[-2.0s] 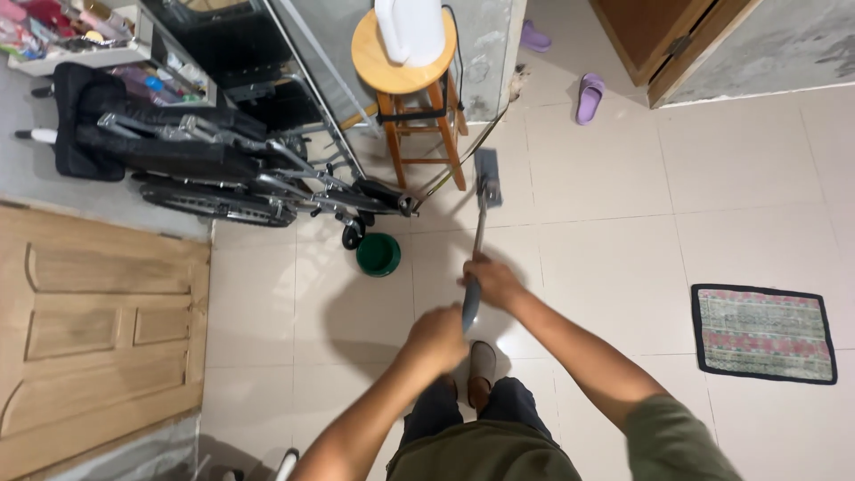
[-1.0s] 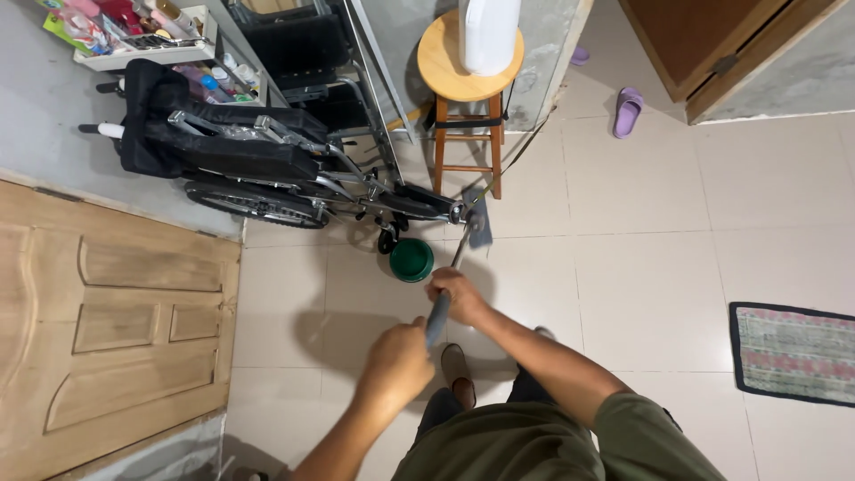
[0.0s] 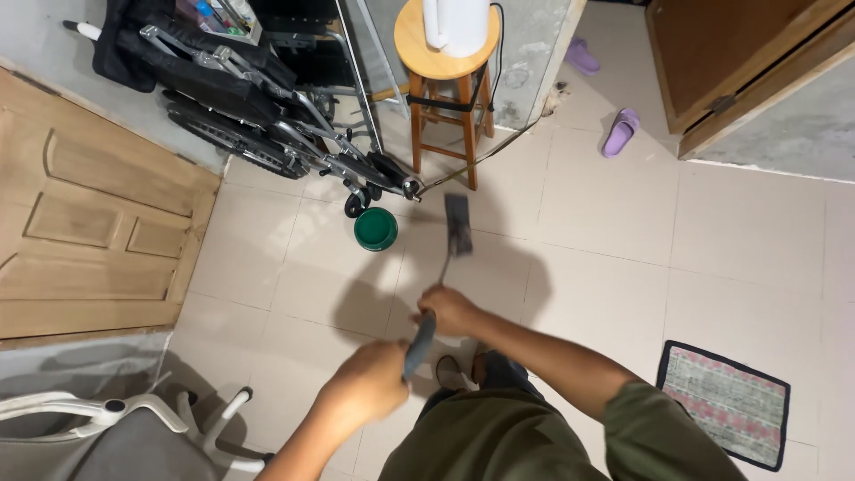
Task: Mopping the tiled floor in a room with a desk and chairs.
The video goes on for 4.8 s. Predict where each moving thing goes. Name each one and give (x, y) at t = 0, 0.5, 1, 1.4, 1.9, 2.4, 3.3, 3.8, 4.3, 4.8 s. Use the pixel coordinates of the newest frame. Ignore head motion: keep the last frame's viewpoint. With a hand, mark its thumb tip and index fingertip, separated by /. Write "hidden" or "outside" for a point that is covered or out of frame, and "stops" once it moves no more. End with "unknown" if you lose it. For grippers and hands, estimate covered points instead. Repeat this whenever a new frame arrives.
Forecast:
flat mop with grey handle: (442, 278) (483, 276) (535, 220) (510, 223) (471, 249) (478, 292) (494, 292) (483, 334) (460, 357) (457, 359)
left hand: (402, 386)/(400, 372) (459, 384)/(458, 361) (530, 326)/(524, 307) (509, 317)/(499, 308) (509, 351)/(486, 332) (519, 427)/(502, 418) (553, 418)/(539, 401) (593, 457)/(562, 445) (561, 446)/(547, 450) (554, 456)/(540, 463)
right hand: (413, 320)/(431, 317) (471, 318)/(473, 318) (515, 268)/(525, 268) (483, 256)/(484, 257) (468, 298)/(464, 298) (473, 346)/(481, 336) (491, 321)/(496, 313) (486, 368)/(497, 362) (474, 396)/(474, 379) (466, 397)/(471, 382)

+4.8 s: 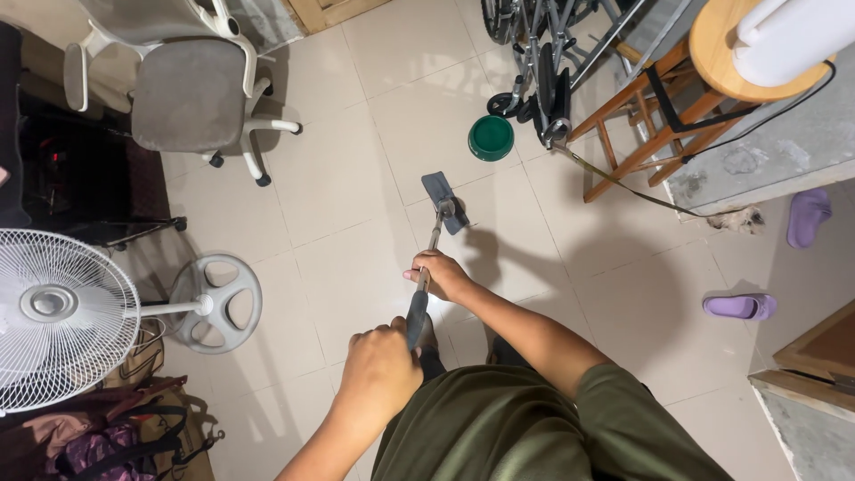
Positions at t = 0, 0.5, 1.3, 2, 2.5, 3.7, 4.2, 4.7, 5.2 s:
flat mop with grey handle: (433, 246) (444, 224) (436, 213) (371, 150) (388, 23) outside outside outside outside
left hand: (413, 352)/(400, 345) (442, 333)/(432, 323) (432, 314)/(422, 301) (361, 213)/(352, 208) (382, 66)/(376, 71) outside outside outside outside
right hand: (406, 277)/(419, 276) (430, 251)/(442, 251) (425, 234)/(431, 235) (359, 189)/(366, 182) (381, 70)/(384, 63) (272, 5)/(277, 2) (258, 22)/(259, 24) outside outside

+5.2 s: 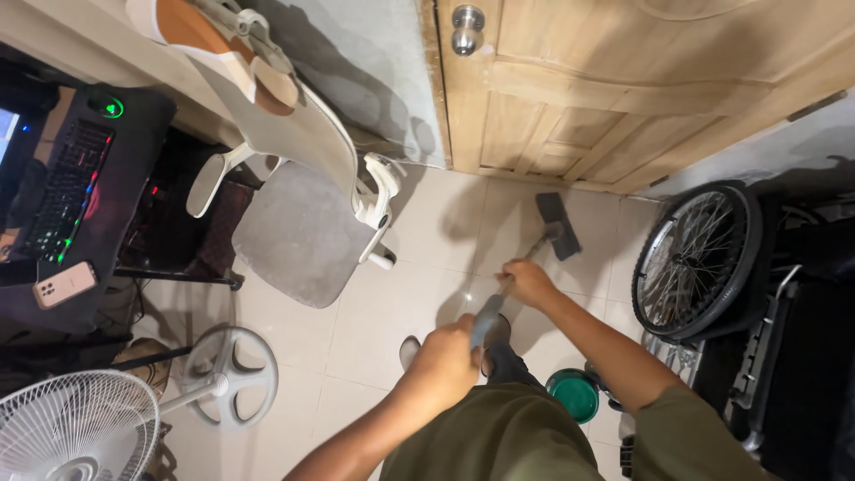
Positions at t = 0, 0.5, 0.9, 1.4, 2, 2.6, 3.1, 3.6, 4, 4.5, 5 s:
flat mop with grey handle: (508, 283) (397, 276) (420, 262) (549, 278) (363, 313) (502, 310) (420, 340) (348, 410) (501, 424) (420, 452) outside
left hand: (477, 350)/(472, 330) (393, 347)/(386, 338) (425, 327)/(419, 312) (546, 337)/(535, 330) (327, 397)/(311, 389) (453, 370)/(460, 349) (346, 409)/(363, 383) outside/(284, 474) outside outside outside
right hand: (502, 280)/(507, 278) (395, 271)/(402, 271) (414, 257)/(423, 254) (546, 277)/(549, 271) (358, 311)/(368, 311) (508, 308)/(502, 302) (431, 323)/(429, 325) (355, 385)/(366, 385) (495, 393)/(502, 390) (435, 410)/(431, 404) outside

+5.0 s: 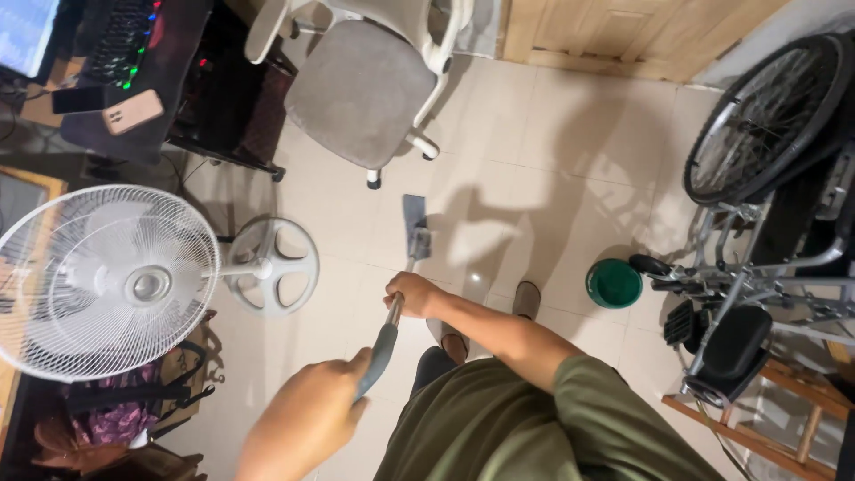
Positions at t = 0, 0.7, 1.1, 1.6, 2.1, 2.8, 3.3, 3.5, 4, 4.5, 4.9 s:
flat mop with grey handle: (395, 307) (516, 244) (505, 257) (489, 274) (542, 263) (480, 195) (439, 207) (522, 211) (597, 238) (619, 241) (466, 189)
left hand: (360, 404)/(368, 350) (483, 292)/(484, 278) (461, 309)/(454, 298) (439, 341)/(438, 320) (507, 328)/(506, 316) (414, 212)/(423, 203) (363, 231)/(376, 211) (462, 236)/(472, 222) (522, 278)/(529, 263) (555, 279)/(559, 267) (400, 204)/(398, 192)
right hand: (387, 302)/(400, 302) (504, 238)/(502, 240) (502, 248)/(494, 248) (489, 262)/(483, 262) (527, 262)/(530, 256) (476, 203)/(473, 197) (448, 216)/(444, 213) (518, 213)/(531, 209) (559, 251)/(570, 241) (589, 251)/(598, 240) (464, 199)/(459, 185)

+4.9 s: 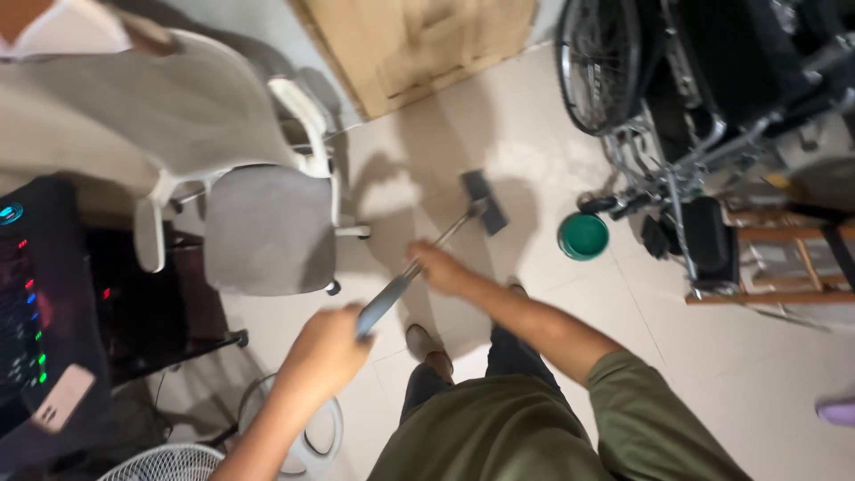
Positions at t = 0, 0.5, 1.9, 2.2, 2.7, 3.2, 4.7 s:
flat mop with grey handle: (415, 269) (363, 304) (410, 111) (469, 68) (372, 160) (322, 284) (392, 342)
left hand: (370, 337)/(362, 325) (319, 397)/(319, 375) (377, 131)/(367, 120) (445, 83)/(437, 76) (315, 192)/(313, 182) (235, 358)/(252, 321) (330, 448)/(320, 405)
right hand: (418, 268)/(407, 260) (370, 305)/(364, 298) (407, 142)/(413, 141) (462, 94)/(472, 96) (377, 179)/(381, 176) (342, 292)/(339, 287) (415, 313)/(406, 315)

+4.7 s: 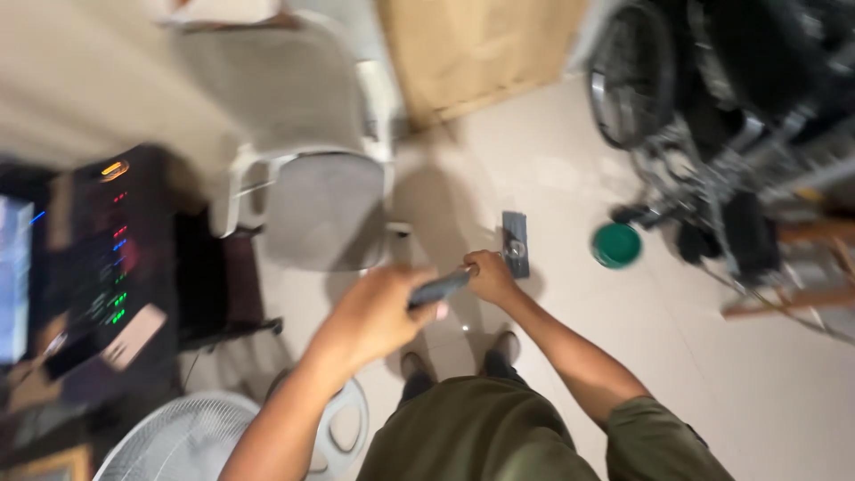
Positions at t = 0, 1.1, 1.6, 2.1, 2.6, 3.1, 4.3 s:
flat mop with grey handle: (470, 270) (269, 258) (288, 198) (297, 180) (340, 136) (373, 133) (309, 304)
grey and white office chair: (318, 163) (318, 163) (321, 162) (333, 163) (432, 146) (502, 128) (482, 132)
left hand: (441, 312)/(429, 283) (288, 245)/(297, 263) (301, 172)/(318, 196) (309, 154)/(325, 177) (362, 115)/(364, 144) (396, 114)/(393, 142) (289, 346)/(305, 332)
right hand: (477, 268)/(467, 271) (329, 199)/(333, 178) (328, 49)/(328, 42) (371, 79)/(362, 90) (504, 72)/(490, 75) (596, 91)/(587, 94) (304, 314)/(313, 308)

